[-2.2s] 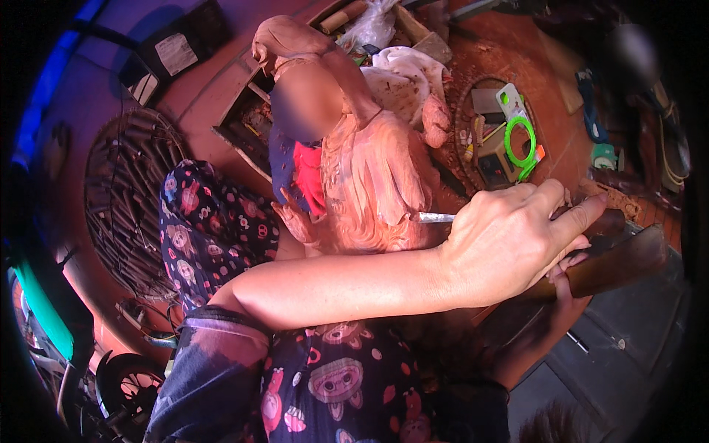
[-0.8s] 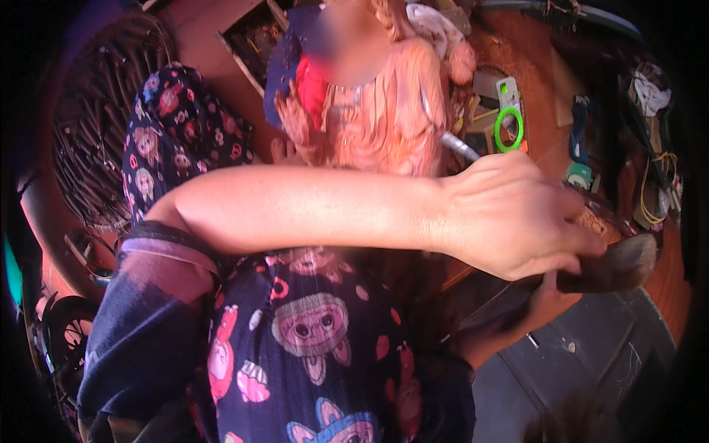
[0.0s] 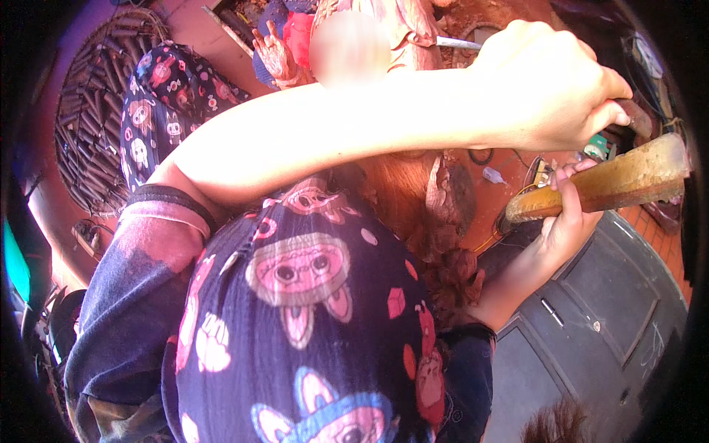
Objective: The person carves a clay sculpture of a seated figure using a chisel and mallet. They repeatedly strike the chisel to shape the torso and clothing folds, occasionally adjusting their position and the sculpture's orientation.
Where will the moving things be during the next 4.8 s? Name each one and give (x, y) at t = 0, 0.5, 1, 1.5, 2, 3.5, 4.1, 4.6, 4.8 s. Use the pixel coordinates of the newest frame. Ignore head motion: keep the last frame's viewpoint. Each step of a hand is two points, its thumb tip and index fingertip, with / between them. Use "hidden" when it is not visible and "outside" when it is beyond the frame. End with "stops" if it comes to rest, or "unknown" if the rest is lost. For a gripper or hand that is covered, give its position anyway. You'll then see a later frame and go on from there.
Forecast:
narrow chisel with wooden handle: (470, 45) (464, 45) (460, 45) (461, 51) (457, 54) (467, 92) (453, 84) (447, 81) (444, 80)
flat wooden mallet: (604, 186) (597, 190) (597, 184) (601, 190) (609, 200) (596, 207) (590, 195) (579, 182) (577, 173)
left hand: (618, 124)/(613, 98) (611, 97)/(601, 71) (615, 102)/(608, 72) (612, 124)/(606, 93) (607, 141)/(611, 113) (582, 147)/(595, 94) (557, 124)/(574, 71) (551, 123)/(577, 83) (548, 120)/(574, 80)
right hand: (559, 172)/(580, 161) (556, 176)/(578, 165) (558, 174)/(578, 163) (563, 182)/(583, 172) (565, 188)/(582, 184) (547, 189)/(564, 182) (538, 182)/(555, 175) (536, 182)/(549, 176) (537, 182)/(549, 175)

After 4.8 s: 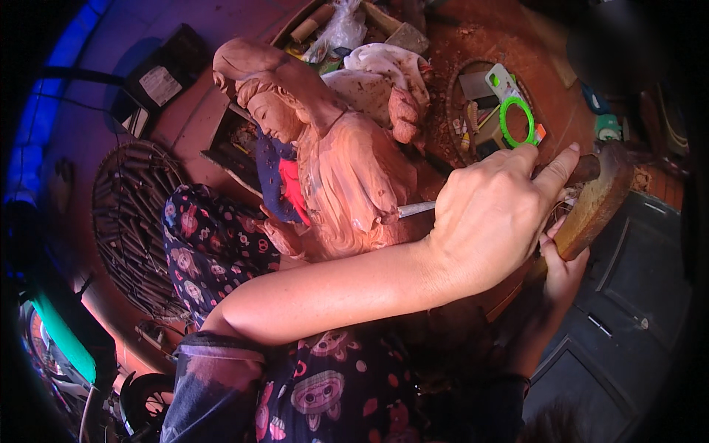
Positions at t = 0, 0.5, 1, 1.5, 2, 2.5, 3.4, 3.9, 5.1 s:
narrow chisel with wooden handle: (427, 206) (418, 209) (438, 198) (425, 192) (418, 193) (420, 195) (424, 201) (443, 205) (426, 206)
flat wooden mallet: (585, 216) (586, 214) (588, 200) (573, 188) (566, 166) (569, 161) (583, 182) (602, 210) (598, 210)
left hand: (534, 210)/(558, 148) (532, 209)/(555, 145) (535, 179)/(549, 109) (501, 148)/(513, 80) (488, 133)/(482, 70) (495, 137)/(491, 73) (509, 166)/(531, 96) (553, 208)/(567, 124) (530, 193)/(556, 113)
right hand: (546, 240)/(558, 228) (544, 239)/(555, 232) (553, 222)/(563, 199) (534, 219)/(544, 196) (542, 186)/(551, 157) (550, 184)/(555, 146) (557, 209)/(568, 179) (572, 224)/(589, 202) (566, 236)/(585, 215)

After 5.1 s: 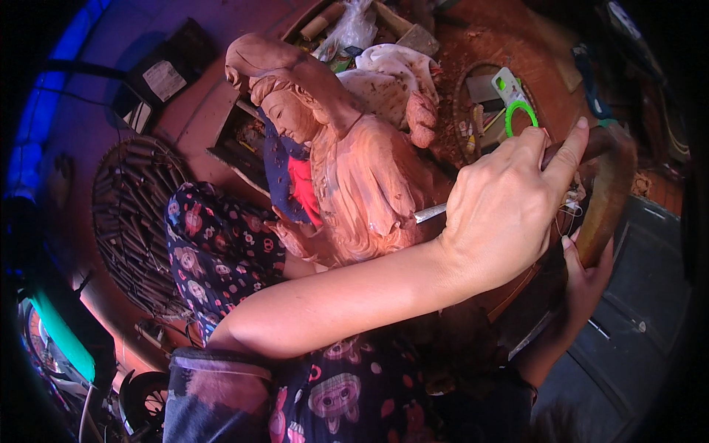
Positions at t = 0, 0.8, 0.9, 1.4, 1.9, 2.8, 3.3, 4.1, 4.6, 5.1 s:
narrow chisel with wooden handle: (439, 209) (438, 215) (438, 217) (430, 225) (452, 237) (444, 226) (436, 225) (430, 231) (426, 226) (430, 237)
flat wooden mallet: (600, 216) (613, 260) (610, 257) (595, 289) (605, 303) (607, 297) (600, 288) (607, 306) (601, 311) (598, 303)
left hand: (539, 199)/(567, 123) (547, 223)/(588, 163) (547, 230)/(591, 173) (547, 277)/(592, 224) (565, 311)/(591, 259) (579, 263)/(591, 208) (578, 263)/(592, 204) (572, 282)/(589, 226) (555, 308)/(578, 265) (544, 323)/(583, 268)
right hand: (569, 240)/(588, 220) (573, 262)/(595, 247) (575, 266)/(596, 255) (570, 281)/(586, 272) (558, 281)/(575, 272) (564, 282)/(573, 268) (571, 277)/(583, 270) (564, 287)/(578, 276) (559, 289)/(570, 277) (553, 282)/(563, 267)

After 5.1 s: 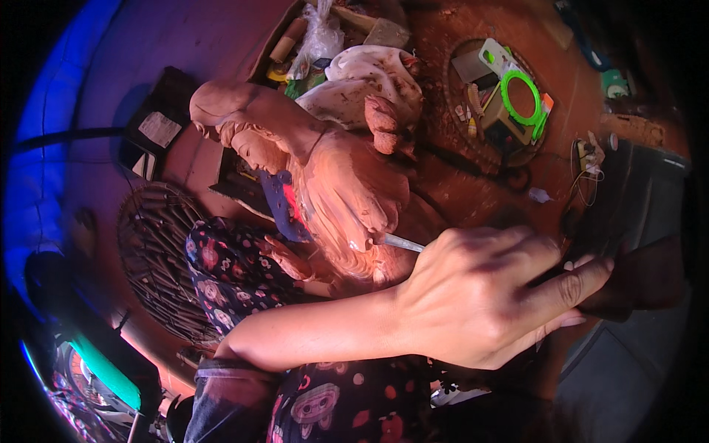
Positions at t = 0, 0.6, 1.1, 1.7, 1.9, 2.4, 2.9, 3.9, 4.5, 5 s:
narrow chisel with wooden handle: (413, 247) (402, 239) (396, 237) (425, 242) (412, 242) (400, 240) (406, 237) (431, 239) (407, 238) (410, 257)
flat wooden mallet: (626, 284) (634, 302) (628, 285) (623, 253) (619, 247) (616, 258) (616, 252) (638, 281) (640, 313) (651, 291)
left hand: (553, 327)/(593, 261) (566, 308)/(595, 243) (570, 284)/(587, 218) (561, 320)/(595, 264) (557, 305)/(588, 243) (563, 278)/(581, 210) (556, 281)/(577, 224) (553, 330)/(597, 281) (561, 327)/(590, 261) (532, 353)/(572, 306)
right hand: (575, 265)/(585, 247) (592, 262)/(602, 246) (588, 262)/(600, 248) (569, 245)/(592, 223) (563, 244)/(585, 219) (557, 242)/(578, 212) (567, 249)/(597, 228) (580, 256)/(611, 230) (577, 283)/(600, 255) (598, 263)/(639, 240)

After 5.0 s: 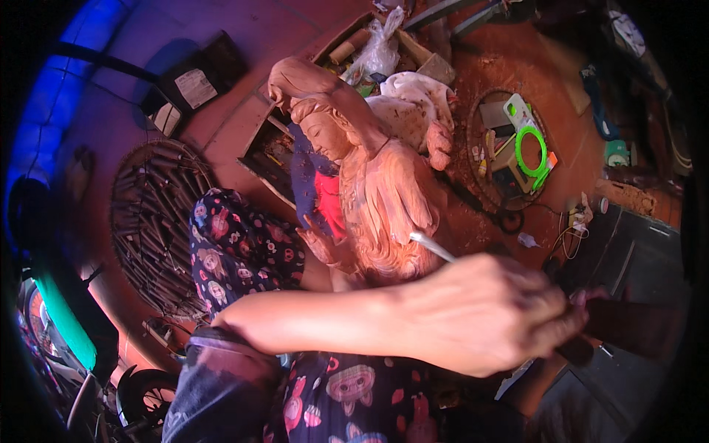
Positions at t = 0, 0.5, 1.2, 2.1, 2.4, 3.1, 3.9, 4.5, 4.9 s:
narrow chisel with wooden handle: (443, 254) (125, 241) (173, 252) hidden hidden hidden hidden hidden hidden
flat wooden mallet: (620, 323) (574, 374) (637, 290) (642, 254) (582, 351) (567, 355) (550, 355) (542, 351) (545, 349)
flared chisel with wooden handle: hidden hidden hidden (165, 271) (184, 272) (174, 158) (441, 271) (442, 260) (440, 255)
left hand: (532, 340)/(564, 302) (133, 245)/(127, 241) (181, 256)/(175, 260) (166, 266)/(168, 266) (188, 264)/(180, 270) (179, 232)/(175, 197) (485, 381)/(508, 351) (498, 386)/(517, 348) (499, 378)/(511, 341)
right hand: (575, 297)/(613, 282) (575, 338)/(590, 339) (353, 230)/(347, 217) (359, 228)/(356, 213) (500, 344)/(533, 317) (550, 304)/(575, 306) (525, 307)/(541, 314) (527, 304)/(540, 314) (535, 299)/(546, 310)

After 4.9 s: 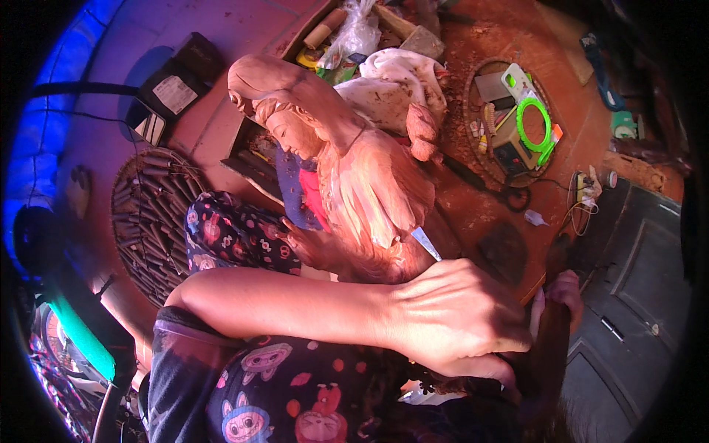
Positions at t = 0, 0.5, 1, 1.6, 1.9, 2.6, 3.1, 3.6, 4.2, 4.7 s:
flat wooden mallet: (551, 343) (552, 333) (556, 330) (567, 331) (563, 334) (561, 334) (556, 333) (564, 332) (562, 337) (557, 334)
flared chisel with wooden handle: (432, 251) (429, 245) (424, 250) (436, 253) (432, 249) (426, 243) (416, 248) (432, 252) (425, 243) (423, 239)
left hand: (493, 385)/(509, 345) (498, 380)/(523, 338) (497, 379)/(510, 340) (512, 378)/(526, 335) (511, 369)/(533, 330) (508, 369)/(533, 322) (502, 370)/(528, 325) (507, 376)/(526, 333) (511, 366)/(535, 321) (512, 367)/(526, 322)
right hand: (541, 290)/(553, 302) (543, 277)/(556, 288) (539, 279)/(555, 287) (537, 285)/(558, 290) (535, 282)/(554, 288) (538, 271)/(555, 278) stops

